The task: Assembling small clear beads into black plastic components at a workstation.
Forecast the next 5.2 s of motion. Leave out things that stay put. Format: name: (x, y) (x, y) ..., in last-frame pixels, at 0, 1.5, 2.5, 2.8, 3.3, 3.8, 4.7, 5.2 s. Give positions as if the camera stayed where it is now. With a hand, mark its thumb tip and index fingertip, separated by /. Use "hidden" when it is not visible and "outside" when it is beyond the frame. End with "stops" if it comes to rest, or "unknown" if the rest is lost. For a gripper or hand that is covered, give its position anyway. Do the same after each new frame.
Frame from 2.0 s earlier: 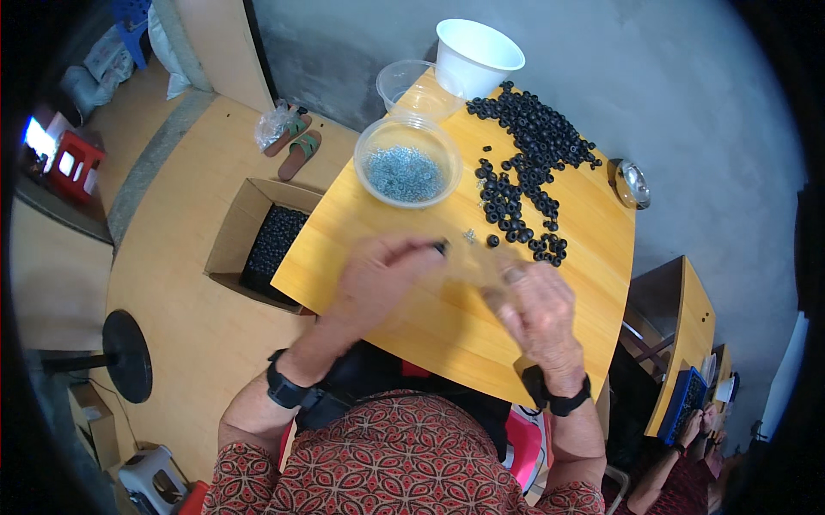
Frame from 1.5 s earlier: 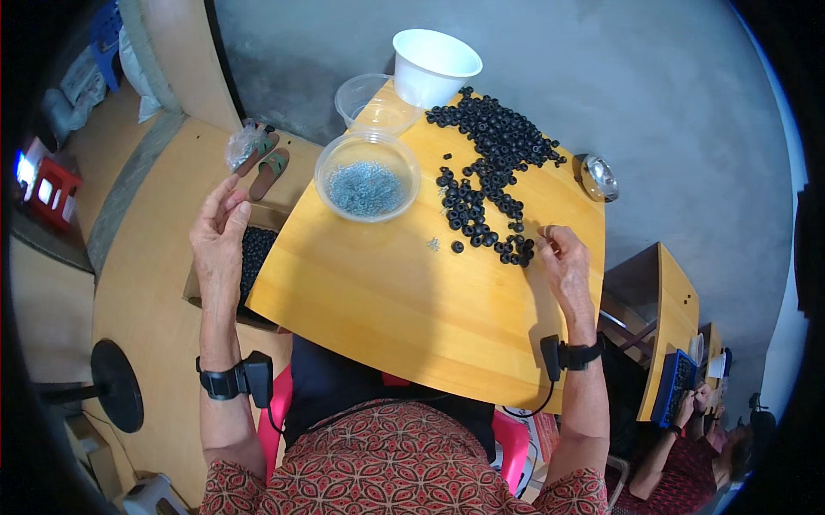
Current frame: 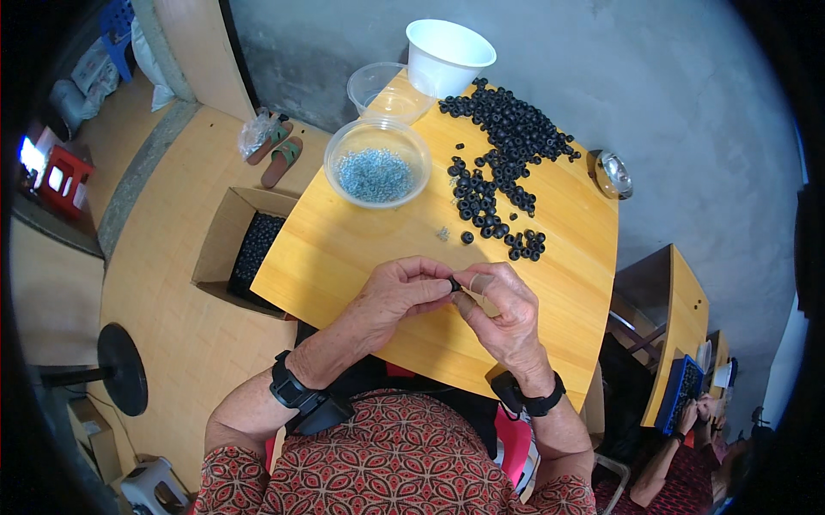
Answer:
black plastic round shell: (454, 283) (433, 275) (413, 251) (418, 253) (436, 261) (442, 269) stops
tiny silver spring: hidden hidden hidden hidden (452, 253) (453, 269) (450, 270) hidden
left hand: (444, 282)/(452, 274) (429, 283)/(433, 268) (412, 259)/(411, 247) (417, 262)/(416, 248) (433, 270)/(436, 254) (438, 279)/(442, 263) (439, 286)/(445, 270) (436, 282)/(440, 255)
right hand: (457, 300)/(462, 279) (548, 235)/(546, 231) (477, 238)/(475, 229) (459, 207)/(456, 200) (460, 259)/(459, 252) (453, 281)/(452, 268) (455, 284)/(459, 277) (448, 289)/(450, 282)

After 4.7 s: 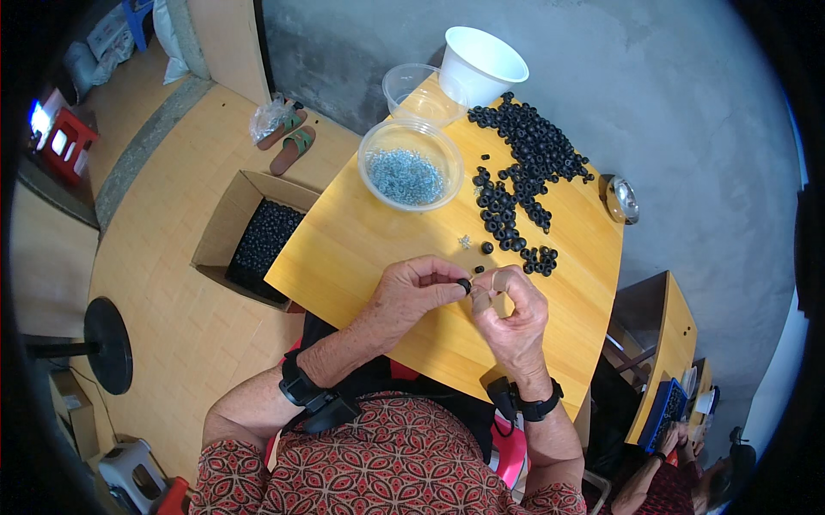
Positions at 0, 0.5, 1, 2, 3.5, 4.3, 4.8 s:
black plastic round shell: (464, 285) (461, 281) (465, 280) (451, 276) (454, 270) (464, 278) (464, 283)
left hand: (460, 293)/(465, 278) (457, 290)/(462, 263) (456, 285)/(463, 265) (449, 281)/(453, 272) (456, 282)/(451, 264) (462, 287)/(468, 270) (464, 293)/(470, 276)

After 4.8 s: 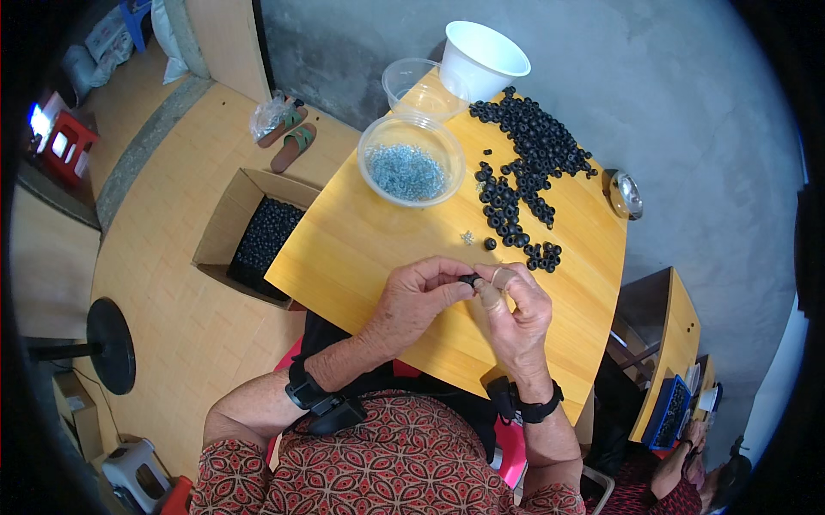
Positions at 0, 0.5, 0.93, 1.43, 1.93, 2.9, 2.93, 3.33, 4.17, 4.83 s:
left hand: (467, 290)/(472, 272) (467, 291)/(472, 274) (464, 289)/(470, 272) (464, 292)/(469, 279) (464, 290)/(471, 279) (459, 282)/(468, 276) (460, 282)/(468, 277) (459, 288)/(465, 287) (459, 290)/(463, 284) (273, 172)/(265, 148)
right hand: (482, 286)/(480, 276) (482, 285)/(482, 273) (478, 288)/(480, 276) (476, 300)/(478, 277) (475, 302)/(477, 276) (470, 299)/(484, 280) (472, 298)/(485, 279) (467, 300)/(479, 286) (466, 298)/(476, 292) (496, 251)/(496, 238)

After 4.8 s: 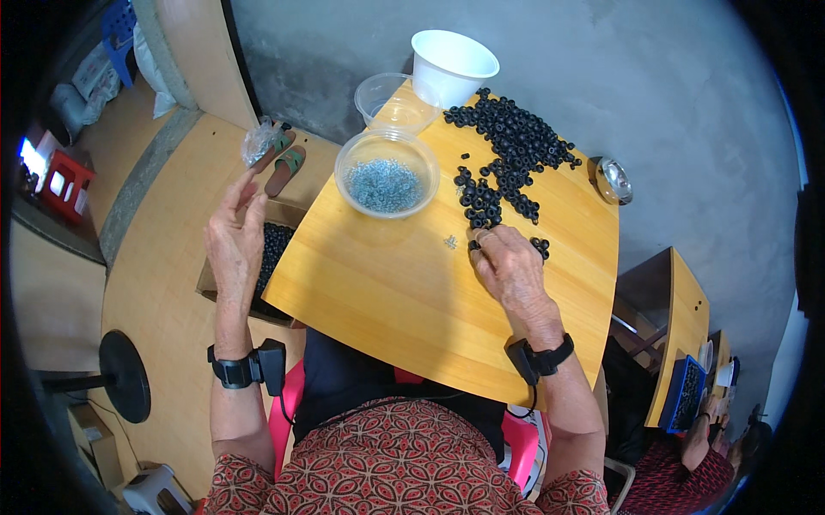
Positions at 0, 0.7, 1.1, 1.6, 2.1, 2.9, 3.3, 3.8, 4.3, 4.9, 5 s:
black plastic round shell: (474, 245) (446, 292) (432, 286) (435, 288) (435, 288) (436, 288) (434, 288) (441, 289) (445, 292) (440, 291) (436, 292)
tangled clump of tiny springs: (450, 241) (450, 241) (450, 241) (458, 215) hidden hidden hidden hidden hidden hidden hidden
left hand: (261, 198)/(251, 177) (442, 295)/(450, 287) (431, 289)/(437, 283) (431, 289)/(437, 282) (431, 291)/(438, 284) (432, 290)/(440, 284) (429, 291)/(437, 283) (436, 296)/(444, 284) (440, 300)/(448, 286) (432, 293)/(441, 284) (428, 294)/(437, 285)
right hand: (482, 252)/(481, 240) (458, 308)/(461, 294) (475, 254)/(475, 247) (477, 239)/(480, 238) (466, 226)/(461, 216) (496, 255)/(497, 246) (484, 261)/(483, 256) (462, 298)/(465, 293) (458, 300)/(463, 288) (447, 308)/(455, 296) (445, 311)/(450, 296)

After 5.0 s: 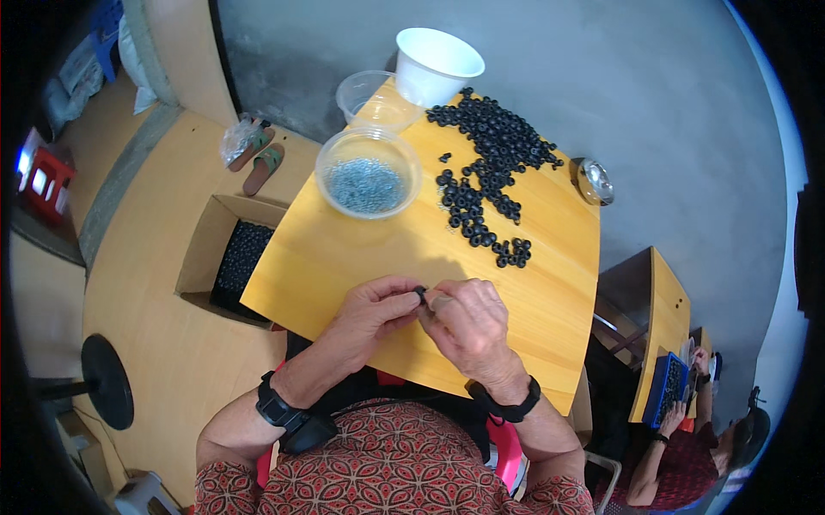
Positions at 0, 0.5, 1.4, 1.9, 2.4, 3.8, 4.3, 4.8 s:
small black plastic plunger: hidden hidden hidden (460, 269) (442, 296) (438, 296) (448, 290) (440, 295)
left hand: (412, 295)/(421, 286) (416, 304)/(423, 293) (414, 295)/(420, 285) (418, 294)/(427, 282) (424, 301)/(431, 288) (423, 296)/(423, 278) (429, 302)/(436, 285) (431, 307)/(438, 290)
right hand: (430, 312)/(435, 298) (435, 319)/(438, 302) (486, 216)/(488, 210) (465, 277)/(469, 277) (452, 309)/(449, 295) (436, 307)/(444, 297) (458, 299)/(456, 288) (453, 303)/(449, 295)

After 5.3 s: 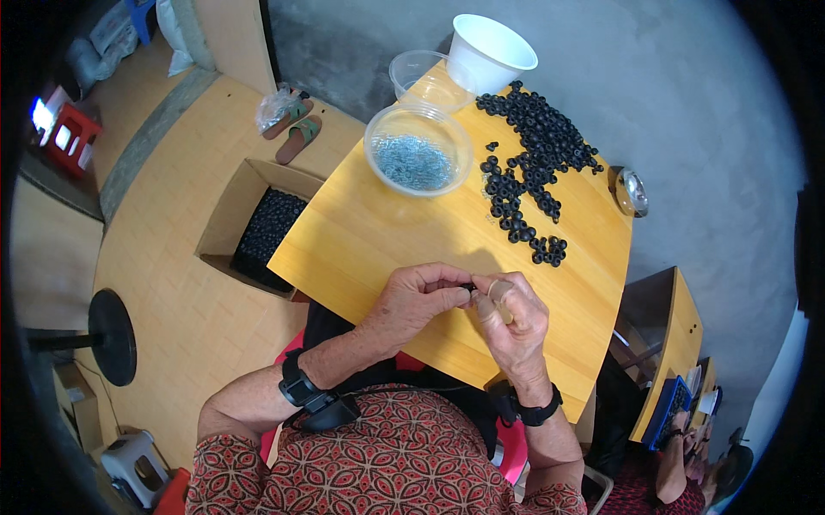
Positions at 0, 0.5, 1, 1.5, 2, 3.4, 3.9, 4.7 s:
black plastic round shell: (467, 287) (471, 281) (469, 286) (472, 286) (474, 286) (464, 298) (281, 163) hidden
left hand: (464, 295)/(474, 282) (461, 284)/(472, 279) (464, 288)/(470, 281) (466, 294)/(469, 288) (466, 290)/(471, 282) (459, 302)/(465, 300) (281, 171)/(283, 156) (440, 265)/(450, 255)
right hand: (481, 298)/(481, 286) (467, 303)/(477, 275) (466, 303)/(475, 282) (467, 310)/(476, 295) (467, 303)/(483, 289) (460, 310)/(472, 308) (531, 253)/(534, 242) (503, 225)/(507, 218)

